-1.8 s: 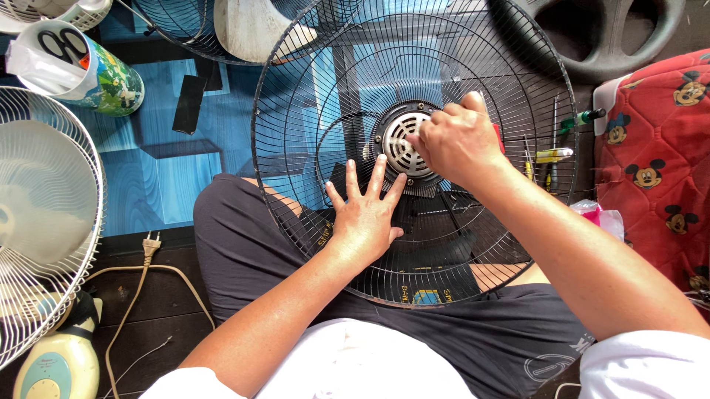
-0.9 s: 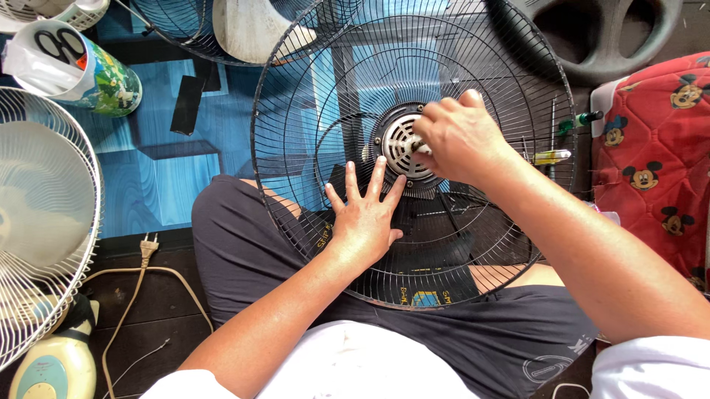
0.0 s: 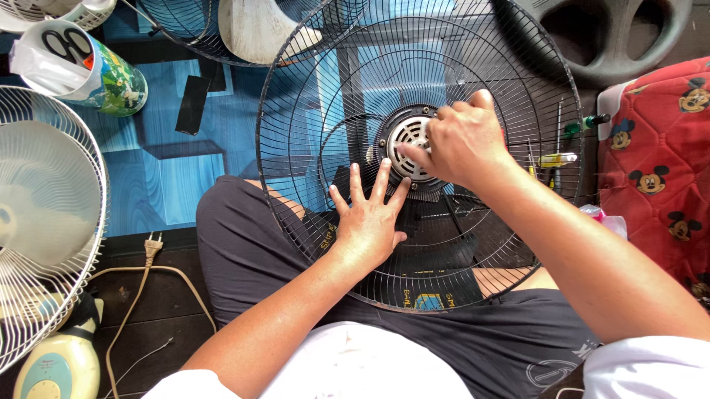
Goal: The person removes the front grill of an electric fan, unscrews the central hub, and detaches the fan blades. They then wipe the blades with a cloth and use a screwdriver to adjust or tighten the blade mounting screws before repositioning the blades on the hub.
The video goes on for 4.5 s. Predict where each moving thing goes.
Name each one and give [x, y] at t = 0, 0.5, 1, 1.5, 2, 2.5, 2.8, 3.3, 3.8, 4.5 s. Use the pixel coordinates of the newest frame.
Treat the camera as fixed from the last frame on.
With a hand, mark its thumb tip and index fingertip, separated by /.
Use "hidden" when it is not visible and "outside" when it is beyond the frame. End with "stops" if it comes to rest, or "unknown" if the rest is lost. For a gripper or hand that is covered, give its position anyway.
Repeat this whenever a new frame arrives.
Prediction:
red and black screwdriver: [503, 140] [503, 141] [503, 142] [460, 201] [443, 190] [442, 188] [434, 184] [430, 185] [506, 146] [493, 149]
left hand: [404, 242]/[408, 180] [402, 241]/[407, 180] [404, 239]/[406, 176] [405, 239]/[398, 173] stops
right hand: [411, 150]/[449, 146] [450, 110]/[477, 112] [500, 156]/[509, 141] [467, 211]/[473, 194] [451, 205]/[451, 190] [455, 206]/[450, 184] [440, 195]/[446, 177] [426, 190]/[448, 181] [515, 145]/[537, 128] [502, 162]/[505, 139]

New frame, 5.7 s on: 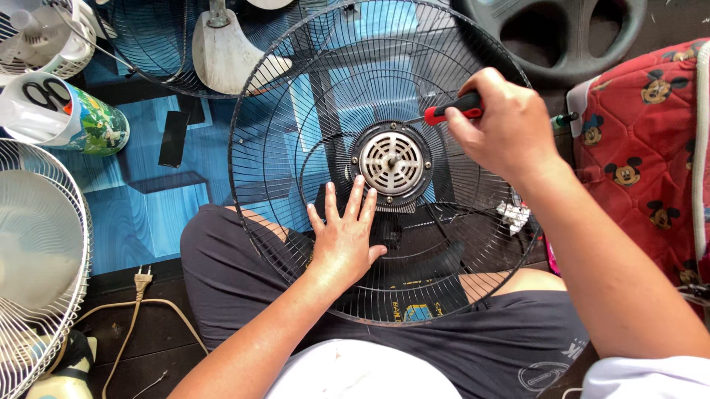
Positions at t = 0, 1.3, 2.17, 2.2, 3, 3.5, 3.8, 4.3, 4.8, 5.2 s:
red and black screwdriver: [438, 114] [401, 109] [343, 163] [344, 163] [408, 131] [559, 145] [566, 147] [584, 135] [499, 153] [498, 162]
left hand: [386, 254]/[373, 189] [381, 236]/[366, 178] [380, 234]/[365, 175] [381, 235]/[365, 175] [375, 225]/[355, 172] [255, 141]/[262, 143] [245, 143]/[258, 143] [333, 180]/[316, 147] [400, 204]/[364, 144] [399, 205]/[361, 147]
right hand: [450, 111]/[471, 94] [408, 112]/[406, 91] [362, 162]/[365, 147] [360, 163]/[365, 147] [448, 122]/[454, 107] [559, 151]/[564, 145] [559, 151]/[565, 144] [549, 151]/[563, 146] [487, 171]/[500, 162] [525, 156]/[536, 157]

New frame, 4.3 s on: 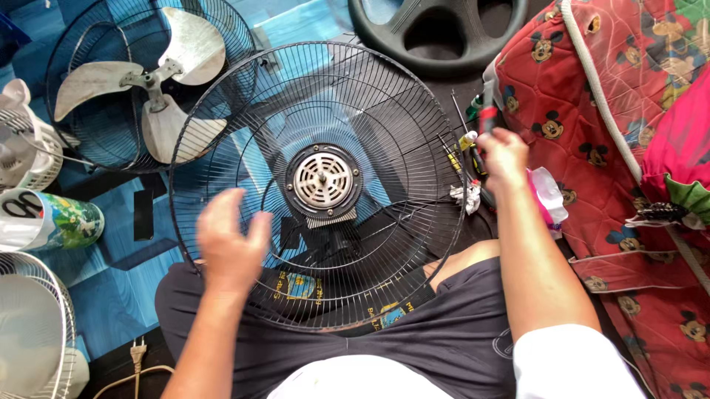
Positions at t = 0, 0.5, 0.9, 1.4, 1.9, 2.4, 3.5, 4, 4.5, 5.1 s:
red and black screwdriver: [487, 115] [433, 151] [426, 158] stops
three-bladed metal fan blade: [150, 81] [150, 81] [150, 81] [150, 81] [150, 81] [151, 79] [7, 149] [188, 127] [187, 136] [196, 134]
left hand: [265, 218]/[240, 193] [342, 222]/[294, 178] [340, 224]/[293, 182] [284, 199]/[254, 171] [157, 137]/[148, 138] [182, 88]/[161, 101] outside [213, 142]/[191, 142] [213, 150]/[191, 154] [224, 150]/[205, 153]
right hand: [480, 136]/[493, 129] [440, 170]/[449, 158] [465, 146]/[477, 145] [416, 98]/[416, 93] [224, 122]/[222, 110] [213, 118]/[204, 95] [364, 124]/[362, 109] [356, 171]/[358, 155] [327, 174]/[323, 165] [322, 176]/[328, 168]

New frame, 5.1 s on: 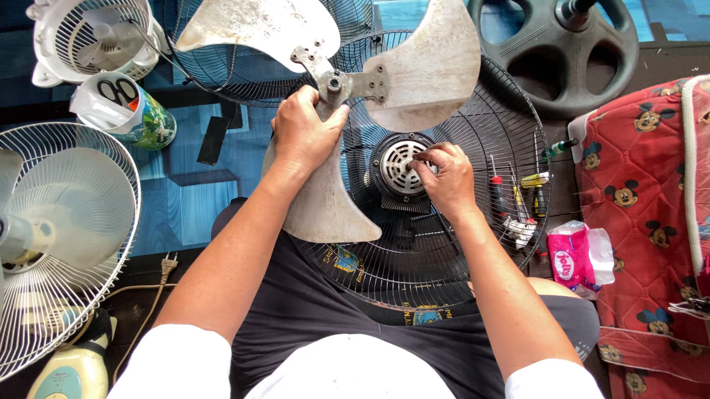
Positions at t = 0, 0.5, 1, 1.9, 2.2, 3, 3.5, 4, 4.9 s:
three-bladed metal fan blade: [334, 85] [353, 86] [386, 92] [484, 82] [474, 100] [447, 129] [447, 123] [479, 131] [400, 133]
crumpled white tissue: [520, 231] [520, 231] [520, 231] [520, 231] [520, 231] [520, 231] [527, 223] [543, 206] [409, 173]
left hand: [345, 109]/[325, 107] [369, 109]/[342, 110] [398, 117]/[378, 120] [480, 109]/[470, 105] [467, 120]/[463, 112] [415, 111]/[431, 124] [407, 112]/[417, 114] [438, 129]/[445, 135] [367, 142]/[389, 140]
right hand: [412, 164]/[419, 160] [449, 150]/[450, 138] [430, 159]/[426, 148] [694, 97]/[666, 67] [703, 51]/outside [602, 101]/[599, 92] [520, 239]/[520, 214] [532, 220]/[536, 207] [405, 192]/[405, 178]

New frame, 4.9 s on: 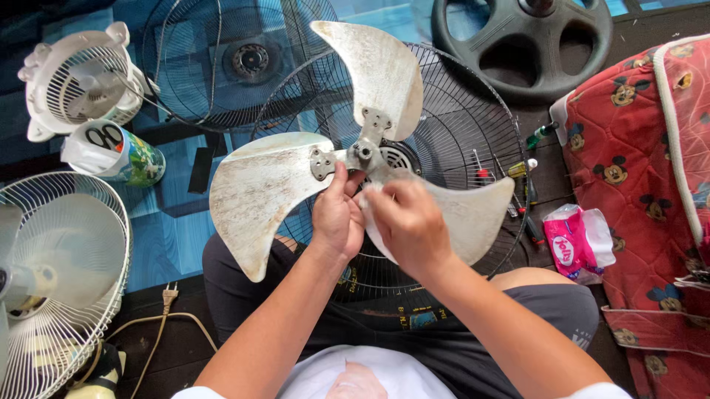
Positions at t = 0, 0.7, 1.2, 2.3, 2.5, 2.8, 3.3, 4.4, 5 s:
three-bladed metal fan blade: [364, 153] [344, 148] [312, 139] [291, 132] [294, 146] [323, 163] [300, 155] [328, 168] [343, 204]
crumpled white tissue: [367, 194] [391, 193] [477, 184] [361, 258] [369, 254] [366, 249] [361, 241] [384, 219] [396, 179]
left hand: [336, 164]/[359, 159] [318, 163]/[332, 154] [285, 156]/[302, 146] [315, 143]/[328, 128] [318, 158]/[332, 143] [345, 177]/[361, 162] [322, 165]/[338, 156] [333, 174]/[340, 194] [349, 208]/[332, 225]
right hand: [375, 210]/[372, 197] [399, 203]/[397, 188] [483, 185]/[481, 174] [374, 282]/[356, 240] [393, 263]/[368, 240] [372, 190]/[370, 175] [369, 239]/[369, 232] [382, 224]/[392, 218] [408, 187]/[404, 173]

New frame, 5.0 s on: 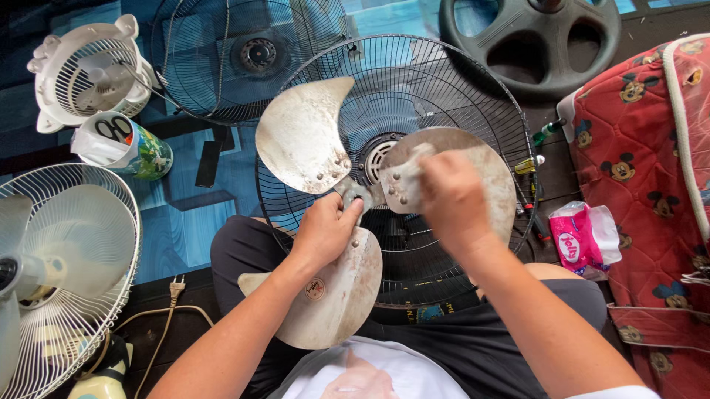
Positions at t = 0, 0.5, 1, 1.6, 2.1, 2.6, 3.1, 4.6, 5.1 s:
three-bladed metal fan blade: [355, 197] [356, 200] [336, 190] [366, 203] [352, 164] [356, 137] [323, 166] [340, 177] [351, 151]
crumpled white tissue: [412, 171] [401, 164] [482, 181] [394, 190] [474, 151] [459, 194] [439, 233] [517, 144] hidden
left hand: [361, 201]/[343, 218] [360, 203]/[342, 217] [342, 193]/[327, 208] [348, 193]/[347, 212] [356, 165]/[337, 169] [357, 202]/[347, 183] [331, 184]/[329, 181] [339, 197]/[340, 200] [346, 172]/[353, 162]
right hand: [421, 180]/[417, 166] [417, 169]/[414, 156] [478, 190]/[477, 172] [408, 200]/[402, 186] [459, 150]/[478, 141] [450, 185]/[463, 190] [432, 225]/[447, 224] [519, 150]/[521, 134] [521, 118]/[513, 101]

